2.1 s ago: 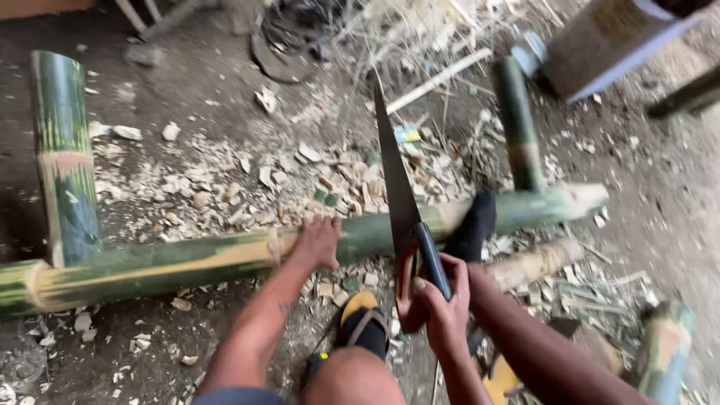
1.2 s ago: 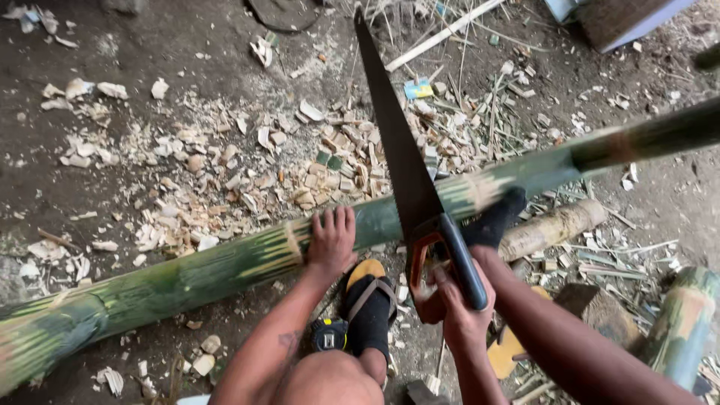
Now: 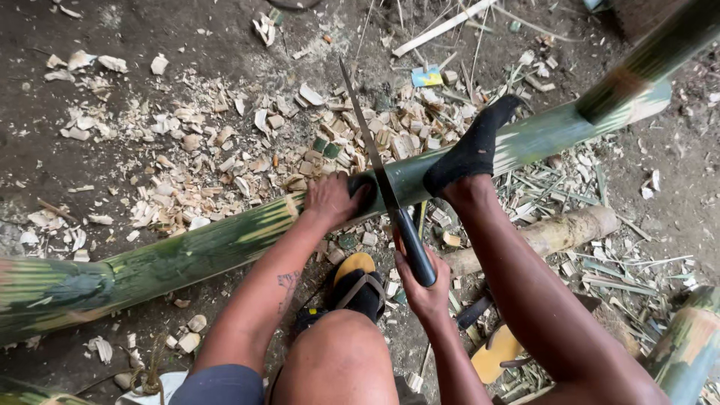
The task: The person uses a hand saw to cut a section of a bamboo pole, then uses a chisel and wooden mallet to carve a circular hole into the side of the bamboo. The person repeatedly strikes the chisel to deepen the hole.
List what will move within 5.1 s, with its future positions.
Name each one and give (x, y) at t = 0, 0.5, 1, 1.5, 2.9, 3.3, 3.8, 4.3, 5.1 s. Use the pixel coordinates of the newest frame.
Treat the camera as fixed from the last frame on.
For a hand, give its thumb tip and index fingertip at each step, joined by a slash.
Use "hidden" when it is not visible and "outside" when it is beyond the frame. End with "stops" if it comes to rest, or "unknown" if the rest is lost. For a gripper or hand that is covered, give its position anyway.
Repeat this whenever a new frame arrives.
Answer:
hand saw with black and orange handle: (385, 186) (386, 210) (377, 186) (388, 203) (358, 124) (372, 181) (388, 205) (402, 242) (362, 148)
left hand: (369, 190)/(343, 190) (369, 187)/(341, 195) (368, 188)/(341, 196) (366, 185)/(340, 185) (355, 225)/(335, 178) stops
right hand: (398, 260)/(401, 255) (416, 207)/(437, 183) (424, 170)/(489, 108) (435, 147)/(511, 100) (439, 143)/(495, 95) (436, 148)/(500, 96) (437, 144)/(497, 105) (434, 190)/(494, 114) (437, 172)/(490, 106)

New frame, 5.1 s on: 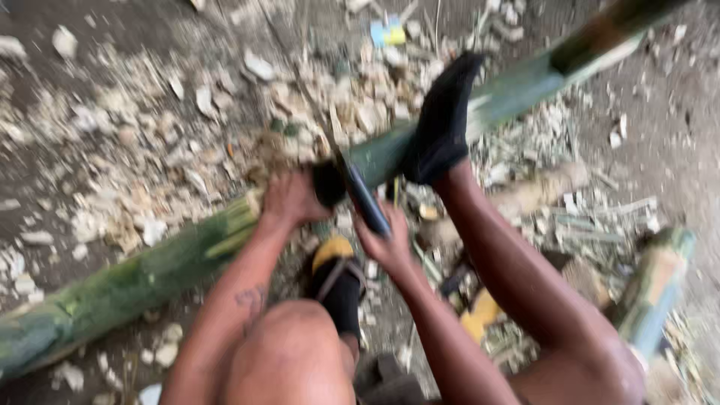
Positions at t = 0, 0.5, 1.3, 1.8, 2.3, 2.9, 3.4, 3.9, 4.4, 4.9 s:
long green bamboo pole with two side posts: (326, 182) (326, 182) (326, 182) (360, 192) (663, 313) (663, 313) (663, 313) (663, 313) (663, 313) (275, 222)
hand saw with black and orange handle: (326, 133) (324, 112) (356, 208) (378, 136) (673, 216) (637, 238) (592, 225) stops
wooden log mallet: (512, 202) (512, 202) (512, 202) (512, 202) (512, 202) (512, 202) (512, 202) (532, 208) (634, 134) (355, 180)
left hand: (333, 219)/(302, 171) (330, 211)/(302, 163) (330, 216)/(297, 165) (333, 202)/(317, 175) (565, 270)/(580, 255) (608, 278)/(637, 252) (543, 203)/(547, 185) (477, 166)/(477, 152) (339, 162)/(342, 147) (312, 224)/(297, 171)
right hand: (413, 159)/(469, 76) (354, 180)/(360, 173) (386, 294)/(387, 285) (419, 262)/(422, 254) (703, 326)/(704, 328) (607, 266)/(633, 257) (494, 211)/(514, 218) (545, 210)/(552, 230) (616, 174)/(663, 160) (337, 192)/(345, 182)

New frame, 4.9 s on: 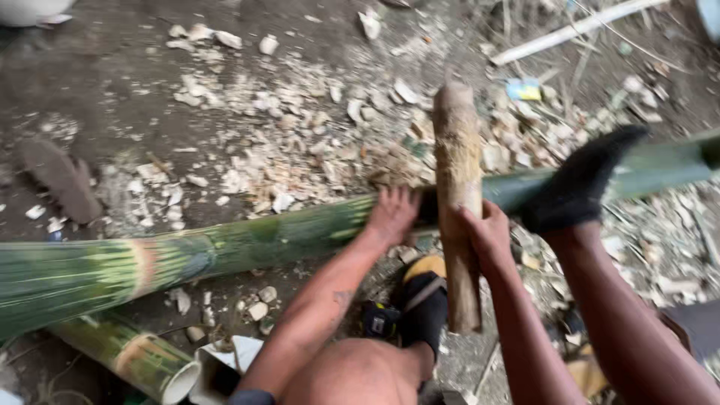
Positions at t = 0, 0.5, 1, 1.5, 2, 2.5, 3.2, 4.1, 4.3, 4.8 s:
long green bamboo pole with two side posts: (419, 209) (390, 205) (415, 219) (399, 212) (397, 197) stops
wooden log mallet: (459, 202) (453, 200) (451, 197) (450, 196) (456, 212) (459, 182) (455, 158) (455, 158) (450, 154) (457, 222)
chisel with wooden handle: (548, 344) (548, 344) (548, 344) (548, 344) (548, 344) (537, 331) (524, 316) (394, 256) (375, 204) (359, 156)
left hand: (412, 230)/(417, 179) (346, 233)/(355, 171) (342, 222)/(334, 193) (369, 225)/(360, 185) (361, 227)/(361, 167) (368, 231)/(363, 171) (519, 325)/(545, 318) (395, 277)/(381, 269) (388, 222)/(373, 211) (375, 168)/(366, 167)
right hand: (458, 203)/(462, 199) (443, 207)/(468, 193) (441, 226)/(478, 198) (437, 224)/(474, 196) (436, 245)/(482, 213) (439, 210)/(481, 179) (512, 297)/(521, 307) (484, 235)/(486, 230) (448, 208)/(478, 202) (525, 154)/(590, 113)

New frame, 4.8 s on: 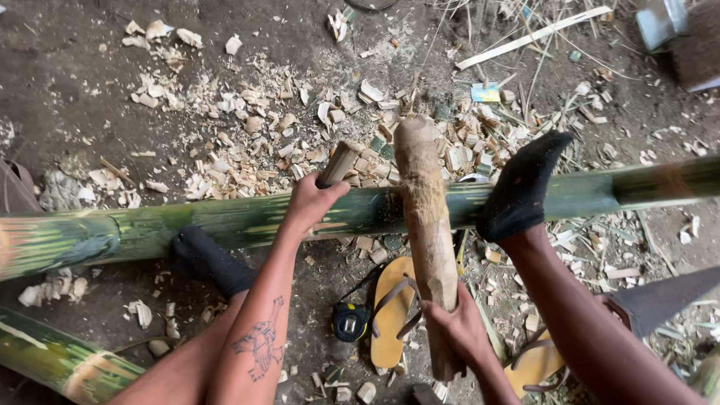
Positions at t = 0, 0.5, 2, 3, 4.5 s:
wooden log mallet: (430, 242) (440, 235) (555, 251) (687, 324) outside
chisel with wooden handle: (326, 180) (337, 162) (474, 209) (465, 203) (450, 208)
left hand: (346, 187)/(336, 185) (353, 180)/(338, 179) (483, 189)/(495, 185) (488, 178)/(478, 176) (466, 195)/(460, 186)
right hand: (494, 174)/(553, 134) (485, 218)/(552, 152) (513, 332)/(540, 299) (532, 347)/(575, 312) (473, 235)/(501, 211)

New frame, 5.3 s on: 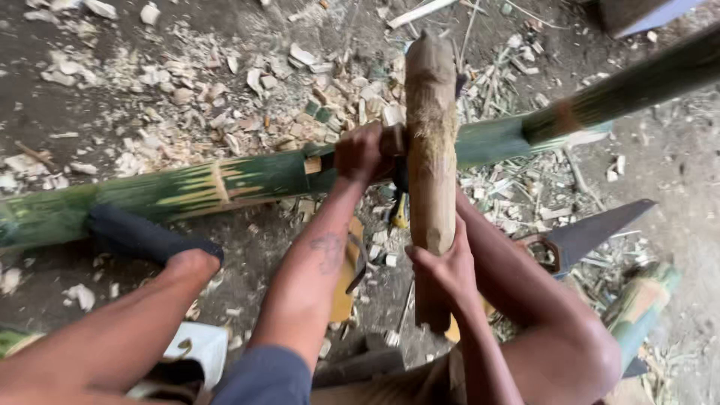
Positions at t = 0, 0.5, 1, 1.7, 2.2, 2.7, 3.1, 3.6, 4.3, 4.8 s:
wooden log mallet: (432, 180) (421, 210) (405, 223) (404, 206) (406, 212) (421, 209) (466, 161) (464, 155) (454, 141) (557, 169)
chisel with wooden handle: (360, 152) (355, 157) (360, 166) (357, 156) (314, 139) (347, 140) (382, 155) (379, 152) (368, 147) (362, 160)
left hand: (398, 143)/(385, 144) (368, 151)/(365, 146) (379, 161)/(374, 154) (374, 154)/(366, 147) (322, 117)/(316, 118) (374, 122)/(366, 116) (409, 149)/(401, 138) (409, 149)/(395, 136) (399, 133)/(385, 129) (385, 132)/(375, 137)
right hand: (413, 255)/(454, 216) (402, 273)/(429, 243) (390, 274)/(421, 239) (394, 272)/(423, 236) (391, 269)/(427, 233) (404, 268)/(439, 238) (441, 271)/(476, 226) (436, 271)/(473, 223) (433, 272)/(478, 215) (431, 226)/(475, 177)

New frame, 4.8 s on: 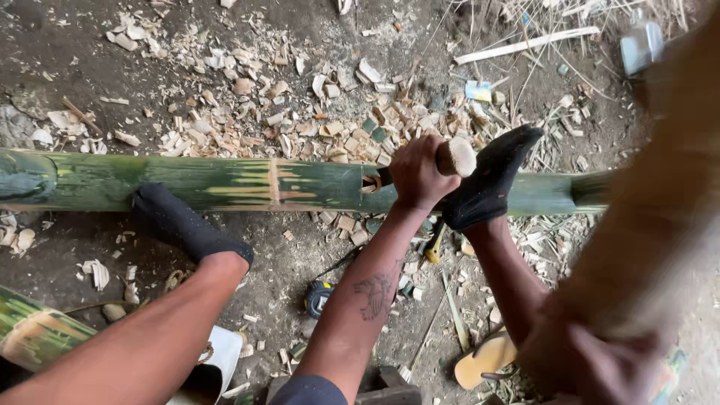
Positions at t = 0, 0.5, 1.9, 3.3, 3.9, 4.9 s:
wooden log mallet: (641, 219) (678, 271) (569, 168) (484, 150) (441, 222) (448, 223)
chisel with wooden handle: (422, 166) (415, 164) (433, 161) (407, 140) (370, 117) (388, 127)
left hand: (454, 143)/(443, 146) (450, 143)/(439, 139) (465, 153)/(455, 149) (436, 115)/(428, 126) (392, 97)/(389, 98) (413, 107)/(408, 104)
right hand: (483, 250)/(540, 208) (461, 232)/(534, 196) (495, 294)/(542, 253) (474, 253)/(517, 199) (432, 284)/(468, 241) (431, 284)/(464, 244)

